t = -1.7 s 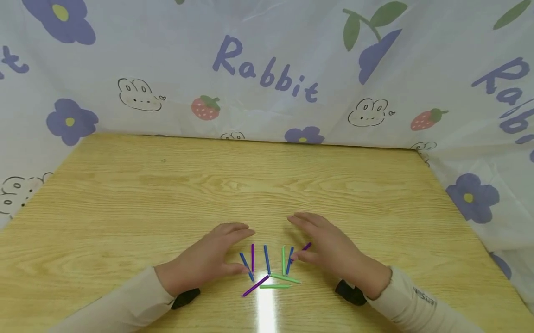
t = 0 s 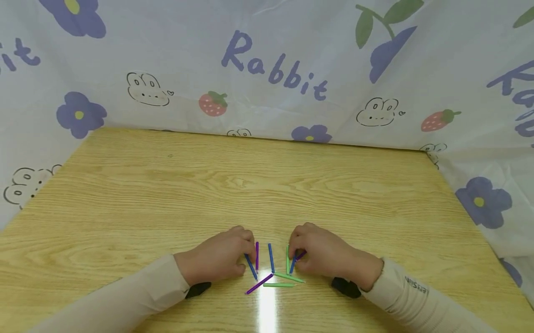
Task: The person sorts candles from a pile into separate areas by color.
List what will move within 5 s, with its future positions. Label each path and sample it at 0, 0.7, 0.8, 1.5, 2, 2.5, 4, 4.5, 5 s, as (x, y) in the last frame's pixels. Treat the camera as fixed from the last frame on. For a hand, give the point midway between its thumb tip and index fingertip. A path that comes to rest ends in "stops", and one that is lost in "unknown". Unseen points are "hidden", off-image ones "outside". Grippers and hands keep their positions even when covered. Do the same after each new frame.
blue candle: (251, 265) (248, 268) (249, 268) (249, 269) (248, 264) (251, 230) (260, 184) (266, 177) (267, 175)
left hand: (239, 263) (238, 265) (238, 265) (237, 266) (238, 263) (242, 230) (252, 186) (256, 178) (258, 176)

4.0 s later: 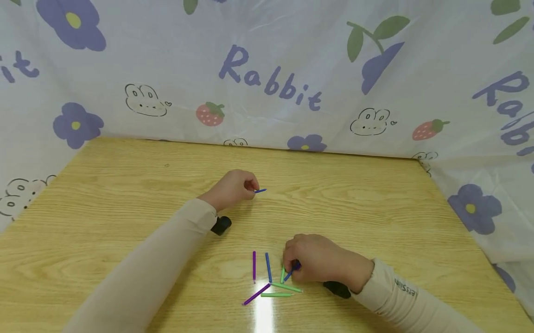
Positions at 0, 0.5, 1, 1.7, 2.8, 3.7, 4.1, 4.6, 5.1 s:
blue candle: (257, 191) (263, 185) (263, 183) (268, 185) stops
left hand: (249, 193) (253, 186) (255, 184) (259, 186) (262, 181) (254, 172) (252, 185) (260, 214) (264, 238)

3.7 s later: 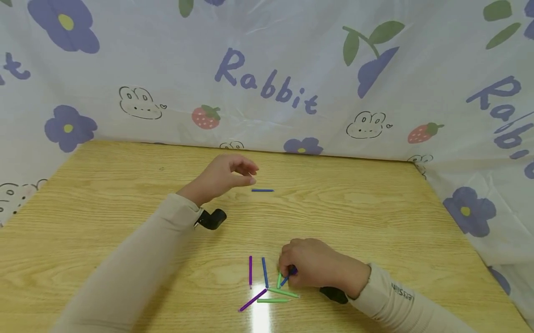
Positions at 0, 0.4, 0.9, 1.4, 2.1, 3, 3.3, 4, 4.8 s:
blue candle: (289, 277) (288, 277) (288, 277) (289, 277) (289, 275) (290, 275) (290, 275) (290, 271) (298, 233)
left hand: (250, 175) (248, 189) (256, 217) (260, 242) (260, 260) (255, 266) (256, 267) (254, 272) (254, 272)
right hand: (283, 275) (283, 276) (283, 276) (282, 276) (284, 275) (284, 276) (284, 275) (284, 270) (293, 233)

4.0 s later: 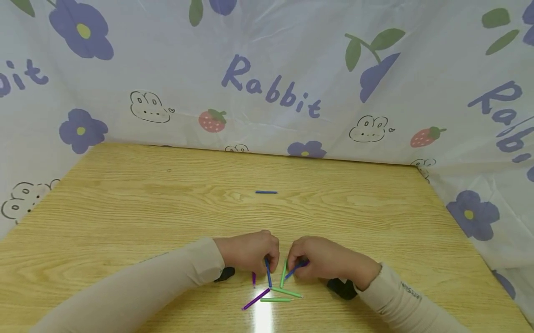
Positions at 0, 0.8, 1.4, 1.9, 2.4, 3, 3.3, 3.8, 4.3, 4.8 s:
blue candle: (294, 270) (301, 234) (296, 217) (287, 203) (278, 197) (275, 195) stops
right hand: (287, 270) (296, 233) (289, 216) (281, 204) (272, 197) (269, 195) stops

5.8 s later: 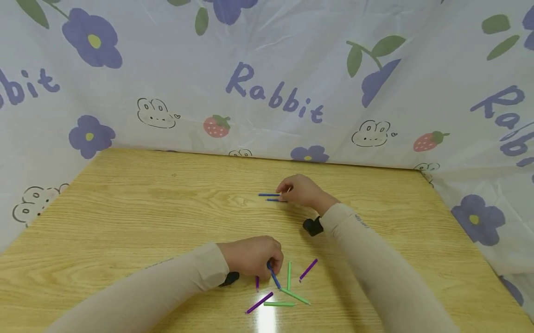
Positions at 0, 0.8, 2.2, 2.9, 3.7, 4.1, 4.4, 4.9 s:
blue candle: (275, 275) (275, 273) (271, 246) (268, 237) (266, 210) (267, 201) stops
left hand: (262, 273) (263, 271) (260, 245) (258, 237) (258, 212) (258, 203) stops
right hand: (270, 195) (279, 216) (296, 252) (300, 263) stops

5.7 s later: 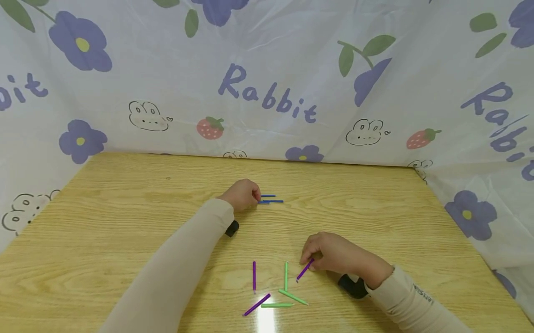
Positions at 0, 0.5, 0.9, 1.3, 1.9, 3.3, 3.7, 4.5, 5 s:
left hand: (250, 202) (251, 202) (250, 201) (249, 199) (249, 197) (241, 212) (247, 231) (249, 253) (247, 264)

